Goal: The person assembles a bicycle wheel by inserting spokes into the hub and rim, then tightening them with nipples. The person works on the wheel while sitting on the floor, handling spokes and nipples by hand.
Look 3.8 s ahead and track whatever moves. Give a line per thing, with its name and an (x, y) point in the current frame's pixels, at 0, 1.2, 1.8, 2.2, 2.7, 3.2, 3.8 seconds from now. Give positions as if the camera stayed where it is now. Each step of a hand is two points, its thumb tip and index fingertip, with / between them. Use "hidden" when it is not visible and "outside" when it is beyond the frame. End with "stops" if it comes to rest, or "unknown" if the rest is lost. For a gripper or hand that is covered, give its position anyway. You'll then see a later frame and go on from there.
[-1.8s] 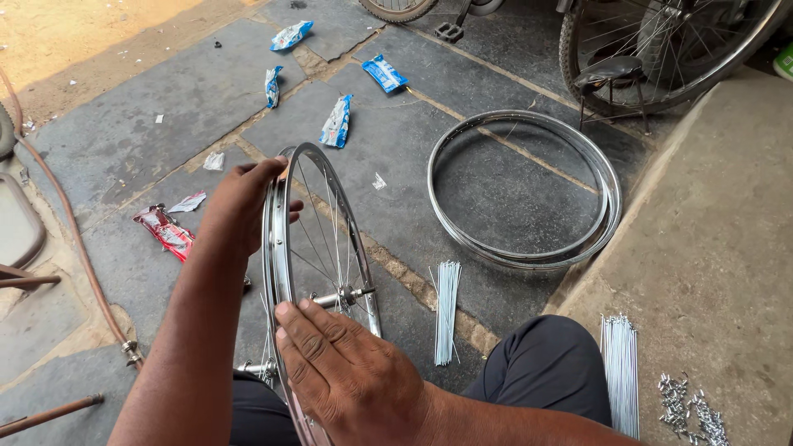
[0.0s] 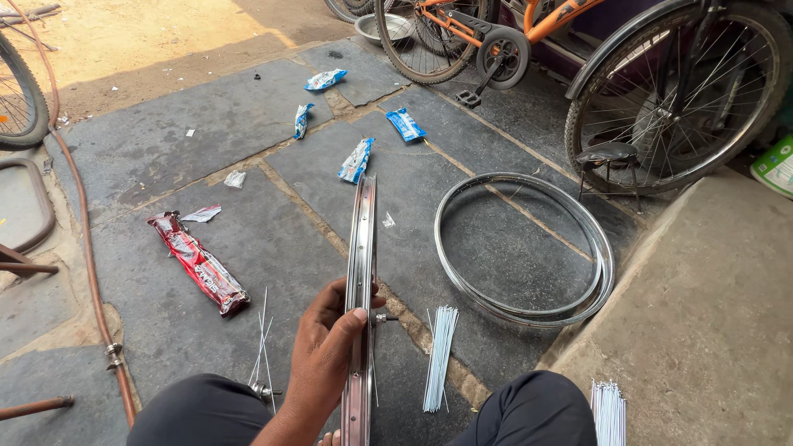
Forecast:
spoked bicycle wheel: (362, 316) (377, 328) (379, 325) stops
left hand: (362, 312)/(364, 285) (404, 319)/(404, 283) (396, 292)/(403, 284) (390, 287)/(398, 275) (392, 289)/(405, 274) (388, 286)/(401, 269) (380, 280)/(398, 271)
right hand: (647, 422)/(656, 428) (401, 291)/(404, 281) (399, 300)/(404, 280) (394, 296)/(392, 278) (393, 300)/(388, 279) (388, 294)/(391, 277) (380, 293)/(388, 278)

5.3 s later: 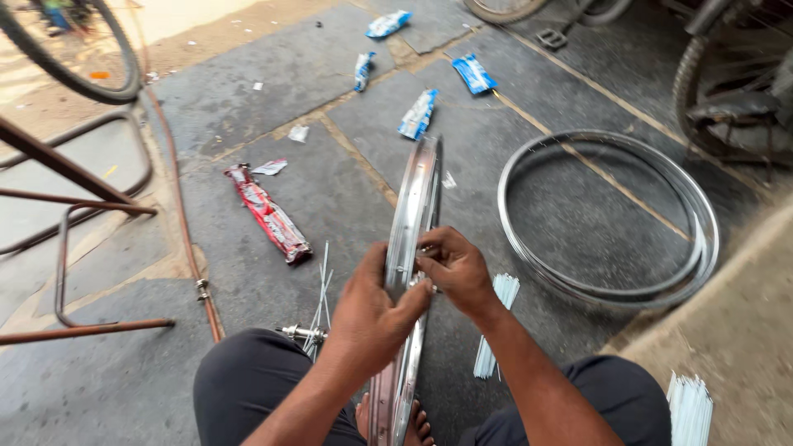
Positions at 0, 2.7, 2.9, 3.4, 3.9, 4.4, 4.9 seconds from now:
spoked bicycle wheel: (406, 295) (437, 285) (445, 291) (449, 304) (439, 300) (446, 302) (447, 301)
small spoke nipple: hidden hidden hidden (493, 264) (470, 277) (474, 275) (478, 272)
left hand: (422, 285)/(406, 253) (449, 279)/(453, 254) (468, 288)/(466, 266) (481, 306)/(481, 277) (474, 304)/(476, 269) (483, 312)/(485, 277) (477, 317)/(483, 275)
right hand: (416, 261)/(422, 238) (747, 387)/(738, 387) (738, 348)/(721, 341) (493, 275)/(488, 257) (474, 283)/(477, 266) (482, 298)/(491, 283) (483, 276)/(491, 264)

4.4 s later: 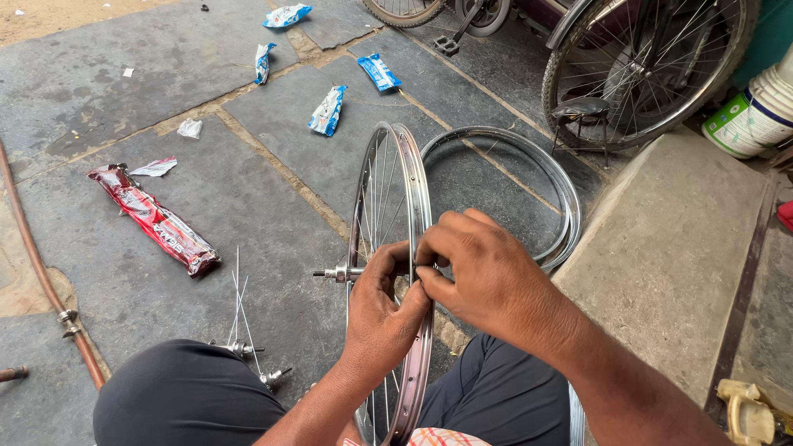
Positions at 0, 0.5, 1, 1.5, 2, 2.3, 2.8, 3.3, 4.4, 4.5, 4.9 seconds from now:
spoked bicycle wheel: (390, 278) (390, 276) (388, 277) (375, 279) (368, 276) stops
left hand: (426, 281)/(423, 250) (421, 287)/(420, 248) (416, 280)/(414, 247) (392, 258)/(398, 246) (379, 250)/(389, 235) (375, 253)/(384, 242) (376, 253)/(387, 236) (374, 255)/(387, 239) (374, 255)/(389, 239) (371, 256)/(389, 241) (382, 262)/(395, 249)
right hand: (424, 268)/(430, 253) (423, 247)/(429, 235) (417, 261)/(421, 246) (392, 261)/(397, 242) (392, 257)/(384, 237) (392, 256)/(378, 240) (396, 262)/(377, 240) (387, 266)/(379, 245) (385, 269)/(384, 250) (382, 269)/(383, 250) (393, 271)/(380, 249)

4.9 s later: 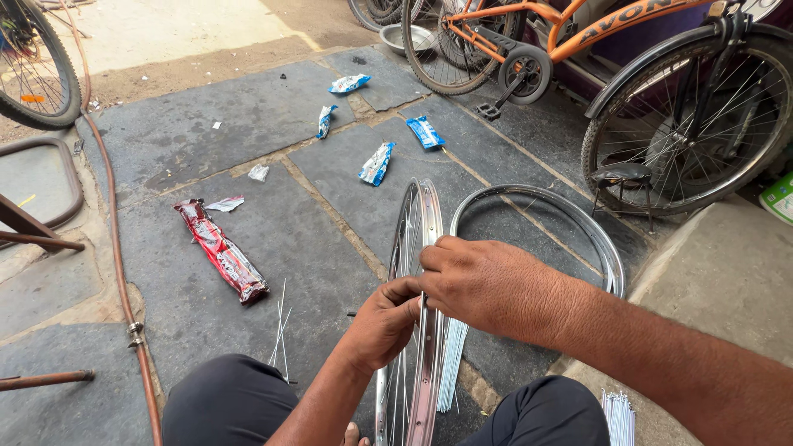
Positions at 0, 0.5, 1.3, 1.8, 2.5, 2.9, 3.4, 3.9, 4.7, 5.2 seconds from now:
spoked bicycle wheel: (411, 317) (407, 322) (404, 316) (404, 313) (406, 312) (404, 318) (405, 305) (412, 313) (416, 309) (419, 301)
left hand: (423, 301)/(435, 291) (416, 302)/(424, 297) (411, 294)/(423, 288) (411, 294)/(423, 285) (396, 275)/(418, 270) (411, 313)/(419, 297) (414, 334)/(416, 303) (417, 322)/(432, 294) (422, 301)/(439, 289) (424, 296)/(441, 283)
right hand: (435, 308)/(425, 287) (429, 310)/(427, 293) (414, 308)/(403, 284) (422, 306)/(418, 285) (421, 306)/(414, 279) (425, 309)/(421, 294) (424, 326)/(409, 303) (437, 326)/(430, 310) (434, 317)/(436, 299) (432, 304)/(442, 293)

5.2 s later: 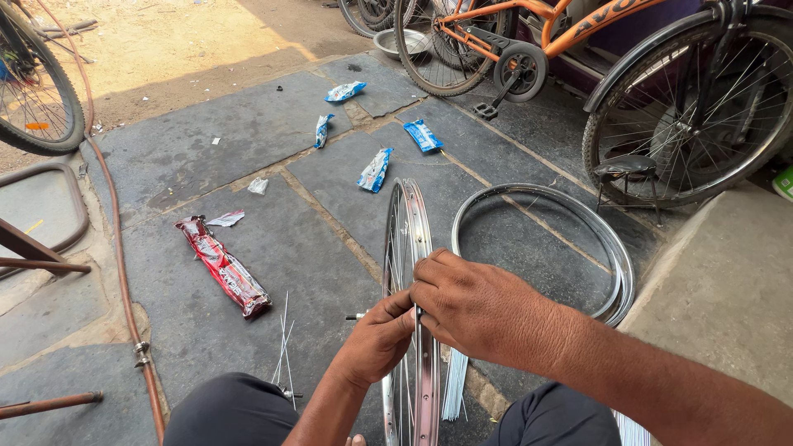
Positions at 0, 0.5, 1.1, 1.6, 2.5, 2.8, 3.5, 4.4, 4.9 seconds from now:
spoked bicycle wheel: (410, 316) (409, 315) (408, 317) (409, 316) (415, 326) (412, 324) (413, 325) (410, 270) (365, 315)
left hand: (416, 310)/(435, 294) (413, 309)/(431, 293) (413, 310)/(427, 291) (412, 309)/(429, 292) (417, 323)/(425, 308) (411, 321)/(419, 306) (412, 312)/(427, 305) (402, 259)/(398, 230) (281, 367)/(280, 366)
right hand: (422, 320)/(432, 308) (420, 322)/(425, 306) (416, 319)/(416, 297) (416, 317)/(421, 303) (421, 334)/(412, 311) (418, 334)/(404, 309) (418, 326)/(405, 306) (466, 359)/(466, 345) (446, 370)/(453, 362)

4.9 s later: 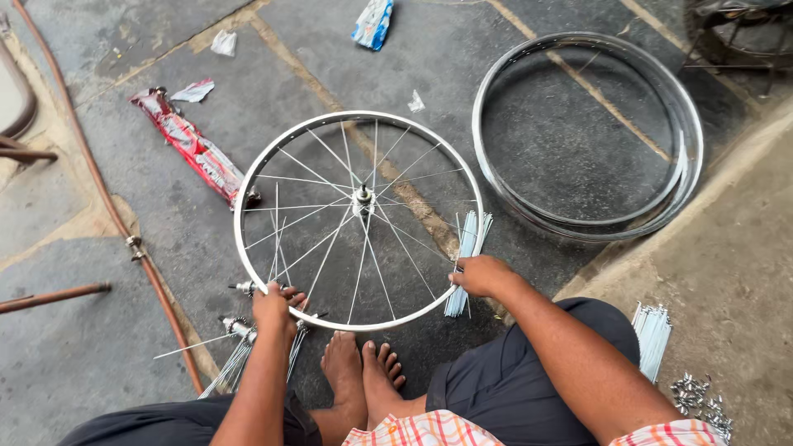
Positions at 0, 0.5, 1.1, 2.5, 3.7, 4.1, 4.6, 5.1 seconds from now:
spoked bicycle wheel: (359, 217) (354, 218) (352, 219) (390, 227) (364, 230) (353, 196) (364, 232) (358, 222)
stack of bare chrome rims: (587, 136) (575, 128) (584, 108) (560, 116) stops
steel hub with loose spokes: (252, 287) (252, 287) (252, 287) (158, 305) (165, 301) stops
steel hub with loose spokes: (301, 322) (301, 322) (301, 322) (220, 323) (213, 331) stops
steel hub with loose spokes: (240, 330) (240, 330) (240, 330) (175, 346) stops
left hand: (266, 275)/(267, 273) (263, 271)/(259, 271) (263, 264)/(260, 265) (235, 300)/(200, 296) (254, 257)/(264, 272) (221, 253)/(243, 265) (249, 244)/(255, 261) (376, 234)/(338, 191)
right hand: (450, 276)/(459, 266) (501, 208)/(520, 193) (513, 181)/(530, 168) (482, 201)/(493, 208) (478, 196)/(479, 214) (499, 177)/(491, 198) (478, 207)/(490, 215) (362, 233)/(355, 186)

